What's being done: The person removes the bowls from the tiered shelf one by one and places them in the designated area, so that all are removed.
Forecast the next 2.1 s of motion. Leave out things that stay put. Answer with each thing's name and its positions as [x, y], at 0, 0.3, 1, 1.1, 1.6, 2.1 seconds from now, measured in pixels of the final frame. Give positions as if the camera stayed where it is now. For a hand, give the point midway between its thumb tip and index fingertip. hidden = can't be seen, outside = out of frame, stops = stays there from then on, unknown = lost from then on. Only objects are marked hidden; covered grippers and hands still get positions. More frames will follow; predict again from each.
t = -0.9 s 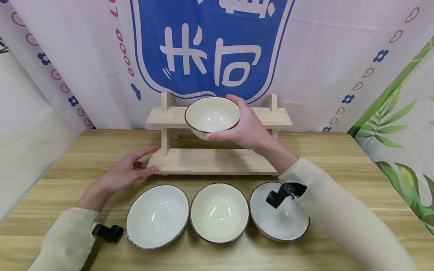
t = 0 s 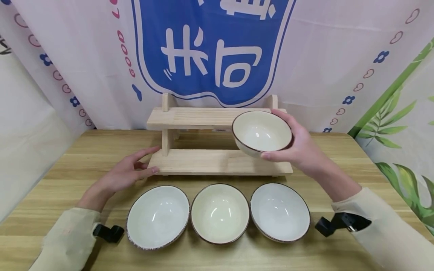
cream bowl with brown rim: [262, 133] [285, 144] [320, 172] [324, 175] [336, 195] [335, 204]
right hand: [260, 132] [284, 144] [321, 172] [323, 175] [337, 192] [337, 200]

